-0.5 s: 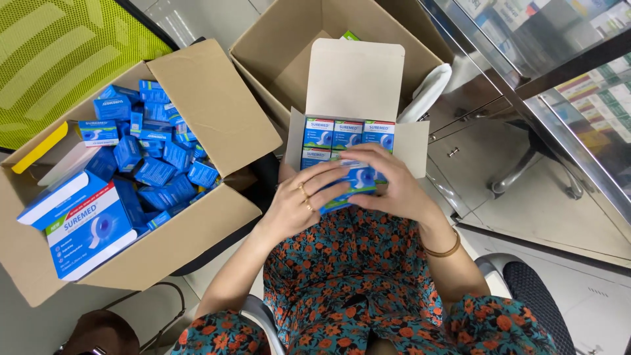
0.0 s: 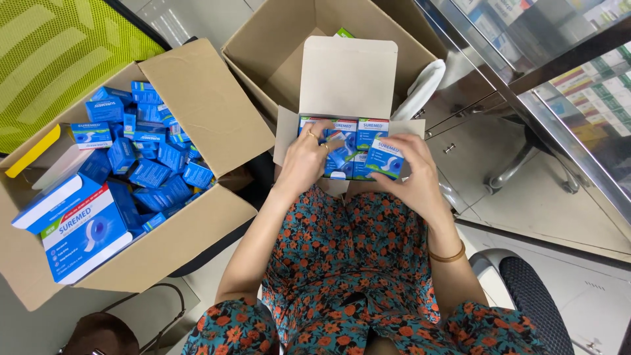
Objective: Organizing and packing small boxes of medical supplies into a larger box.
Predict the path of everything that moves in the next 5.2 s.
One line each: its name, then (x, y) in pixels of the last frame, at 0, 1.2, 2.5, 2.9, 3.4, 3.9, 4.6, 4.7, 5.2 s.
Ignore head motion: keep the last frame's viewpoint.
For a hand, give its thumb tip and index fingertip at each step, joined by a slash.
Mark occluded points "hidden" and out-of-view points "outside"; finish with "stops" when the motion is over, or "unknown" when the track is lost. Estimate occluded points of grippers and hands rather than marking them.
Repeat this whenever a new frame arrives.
small blue Suremed tape box: (339, 150) (342, 163) hidden hidden (329, 157) (329, 157) hidden hidden hidden
small blue Suremed tape box: (385, 158) (374, 164) (365, 163) stops
small blue Suremed tape box: hidden hidden hidden hidden (153, 127) (159, 131) (339, 154) (342, 157) (335, 154)
left hand: (323, 153)/(343, 140) (341, 165)/(353, 137) (275, 150)/(264, 138) (205, 136)/(186, 133) (198, 157)/(166, 115) (157, 144)/(150, 128) (336, 152)/(328, 137) (344, 155)/(335, 141) (347, 150)/(342, 140)
right hand: (374, 175)/(382, 140) (363, 183)/(372, 142) (307, 144)/(305, 113) (308, 149)/(315, 119) (314, 158)/(318, 132) (329, 159)/(333, 136) (333, 194)/(331, 186) stops

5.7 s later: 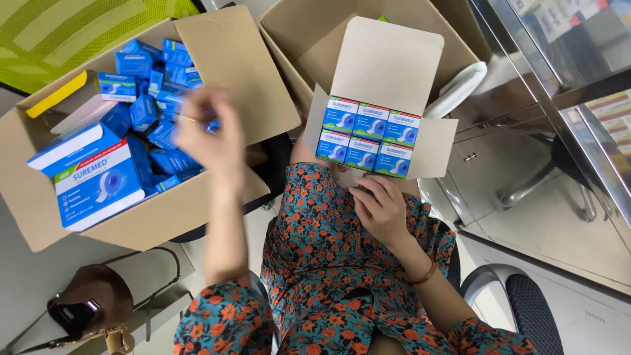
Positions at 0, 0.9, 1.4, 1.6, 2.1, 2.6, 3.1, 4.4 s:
small blue Suremed tape box: (174, 96) (178, 86) (351, 166) (361, 160) stops
small blue Suremed tape box: (117, 88) (117, 88) (117, 88) (117, 88) (117, 88) (117, 88) (137, 111) (335, 161)
left hand: (217, 93)/(216, 90) (176, 96)/(163, 86) (336, 176)/(345, 165) (343, 174)/(356, 162) (344, 183)/(355, 170) (200, 115)/(190, 106) (141, 114)/(121, 110) (345, 175)/(322, 165)
right hand: (356, 195)/(355, 189) (357, 194)/(356, 186) (364, 191)/(370, 169) (365, 194)/(365, 185) (362, 198)/(362, 192) (358, 198)/(361, 180) stops

